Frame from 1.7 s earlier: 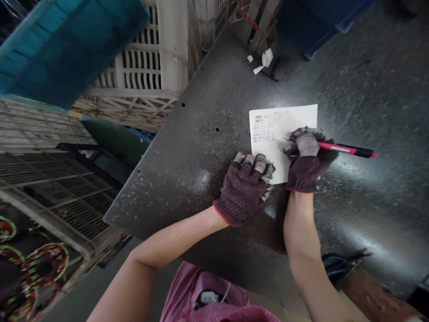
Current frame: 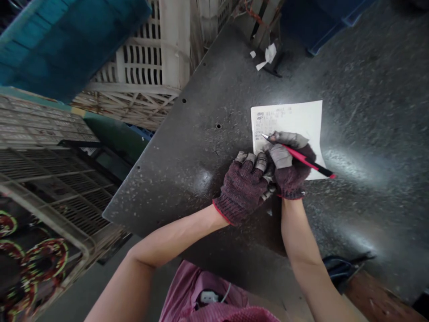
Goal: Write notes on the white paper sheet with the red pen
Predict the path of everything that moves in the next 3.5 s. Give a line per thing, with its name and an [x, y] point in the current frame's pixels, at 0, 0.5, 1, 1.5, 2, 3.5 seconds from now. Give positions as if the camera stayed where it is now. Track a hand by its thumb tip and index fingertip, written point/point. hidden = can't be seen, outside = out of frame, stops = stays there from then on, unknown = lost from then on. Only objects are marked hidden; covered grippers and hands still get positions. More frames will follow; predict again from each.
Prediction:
right hand: [279, 145]/[279, 140] [271, 147]/[269, 145] stops

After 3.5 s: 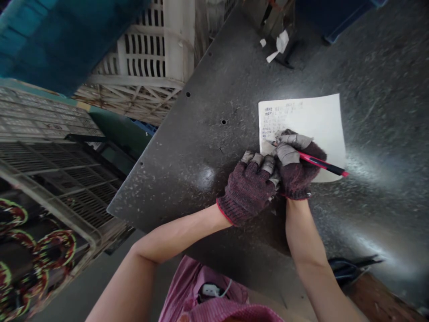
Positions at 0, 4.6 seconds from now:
red and black pen: [308, 158] [323, 159]
right hand: [283, 146]/[280, 142] [302, 146]/[302, 143]

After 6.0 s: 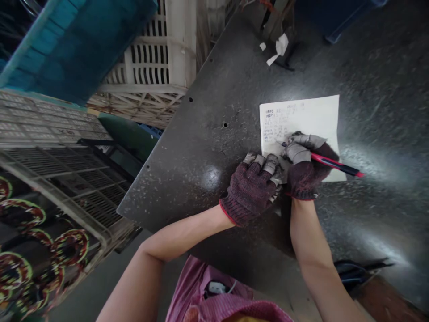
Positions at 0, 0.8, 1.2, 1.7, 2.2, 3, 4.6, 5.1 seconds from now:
red and black pen: [321, 159] [344, 157] [344, 154] [336, 153] [332, 152] [330, 155] hidden hidden
right hand: [292, 145]/[292, 142] [315, 141]/[316, 140] [319, 135]/[317, 135] [309, 140]/[310, 139] [307, 138]/[308, 137] [300, 142]/[301, 140] unknown

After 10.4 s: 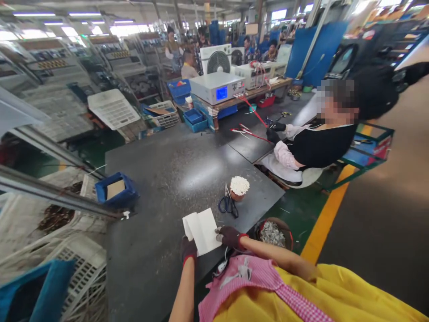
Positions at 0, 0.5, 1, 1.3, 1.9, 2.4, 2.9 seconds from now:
white paper notepad: [202, 231] [204, 208] [200, 191] [200, 153] [199, 82] [197, 80] hidden
left hand: [195, 234]/[193, 237] [201, 218]/[199, 216] [196, 198]/[195, 194] [193, 195]/[191, 194] [199, 222]/[200, 213] [202, 220]/[199, 212] [213, 255]/[209, 248]

